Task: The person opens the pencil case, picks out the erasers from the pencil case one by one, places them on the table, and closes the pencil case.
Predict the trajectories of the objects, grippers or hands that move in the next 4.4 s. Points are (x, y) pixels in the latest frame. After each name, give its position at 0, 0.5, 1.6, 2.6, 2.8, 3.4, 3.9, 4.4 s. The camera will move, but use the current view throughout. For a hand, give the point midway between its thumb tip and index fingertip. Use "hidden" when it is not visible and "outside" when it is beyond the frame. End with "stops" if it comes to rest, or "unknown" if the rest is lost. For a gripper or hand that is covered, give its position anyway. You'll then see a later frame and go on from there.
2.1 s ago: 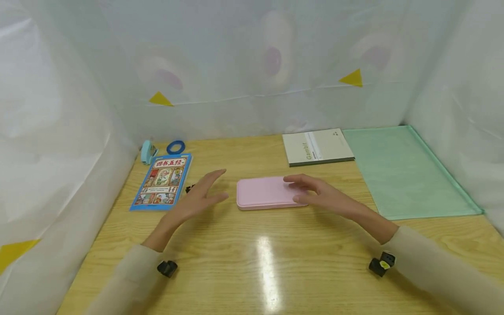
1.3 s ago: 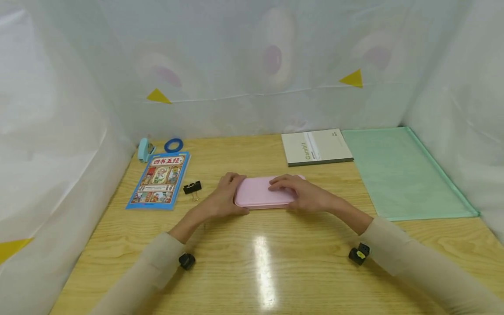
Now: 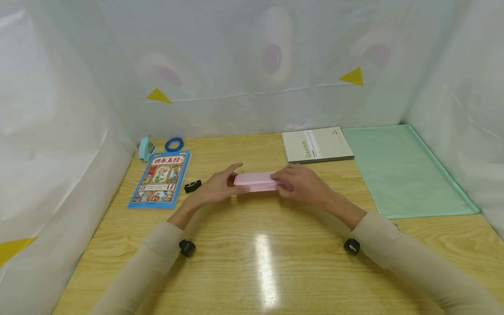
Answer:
pink pencil case: (262, 183) (262, 182) (271, 187) (272, 181) stops
pale pink eraser: hidden hidden (286, 182) (286, 182) (286, 182) (285, 183) (286, 184) (301, 171)
left hand: (248, 175) (247, 178) (249, 186) stops
right hand: (277, 183) (277, 182) (304, 168) (307, 166) (301, 170) (286, 183) (288, 184) (302, 172)

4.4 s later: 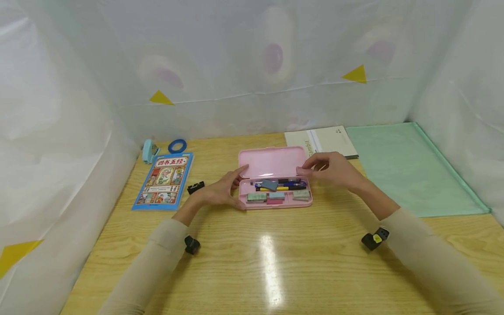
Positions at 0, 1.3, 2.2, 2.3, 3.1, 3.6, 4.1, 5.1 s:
pale pink eraser: (304, 171) (317, 172) stops
dark blue-grey eraser: (269, 185) (269, 185) (268, 185) (268, 185) (286, 177) (326, 165) (344, 166) hidden
right hand: (305, 172) (311, 170) (273, 186) (272, 187) (291, 178) (329, 167) (349, 167) (303, 175)

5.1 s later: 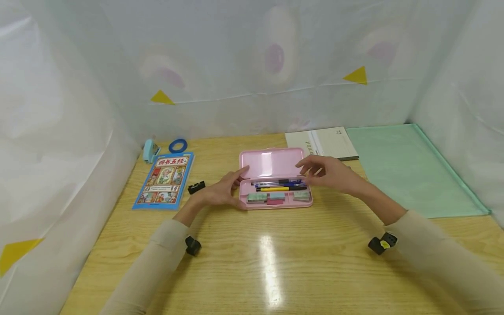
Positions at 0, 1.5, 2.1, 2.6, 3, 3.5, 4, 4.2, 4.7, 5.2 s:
pale green printed eraser: (302, 193) (300, 195) (314, 177) (321, 179) (320, 181) hidden hidden hidden hidden hidden
right hand: (303, 175) (302, 197) (315, 178) (321, 178) (319, 180) (313, 186) (307, 199) stops

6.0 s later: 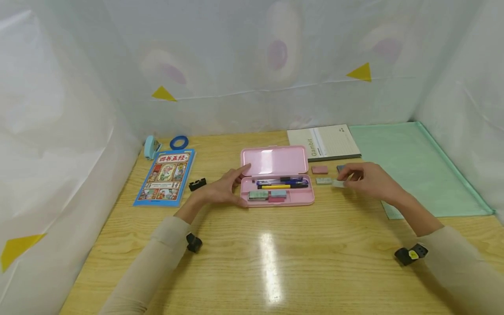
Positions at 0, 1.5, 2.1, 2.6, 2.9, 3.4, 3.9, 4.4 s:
off-white eraser: (339, 184) (344, 177) stops
right hand: (344, 182) (343, 173) (294, 193) (282, 196) (282, 198) (282, 200) (280, 198) (289, 193)

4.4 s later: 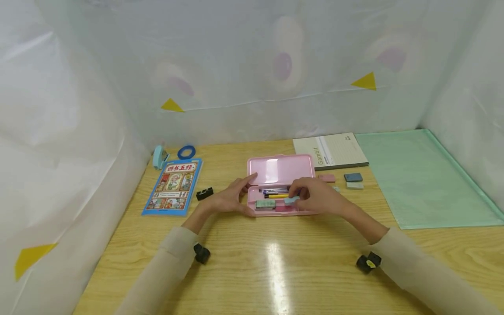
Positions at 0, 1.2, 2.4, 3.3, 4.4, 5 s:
light blue eraser: (291, 200) (332, 197) stops
bright pink eraser: (283, 208) (283, 208) (283, 208) (281, 207) (352, 189) (357, 196)
right hand: (296, 201) (337, 197) (288, 208) (284, 208) (356, 188) (361, 192)

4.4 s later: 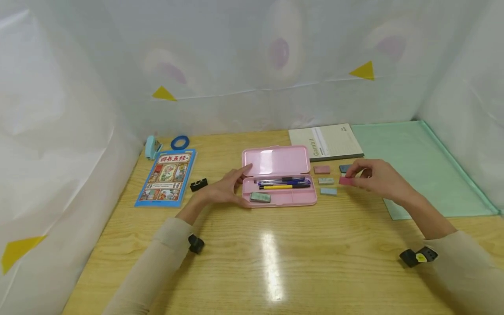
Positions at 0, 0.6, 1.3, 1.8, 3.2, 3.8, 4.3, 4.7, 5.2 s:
green patterned eraser: (261, 197) (261, 197) (261, 197) (261, 197) (297, 184) (330, 196) (329, 203) (333, 203) (333, 203)
right hand: (351, 180) (356, 185) (306, 188) (270, 197) (307, 186) (339, 197) (339, 200) (323, 189) (281, 195)

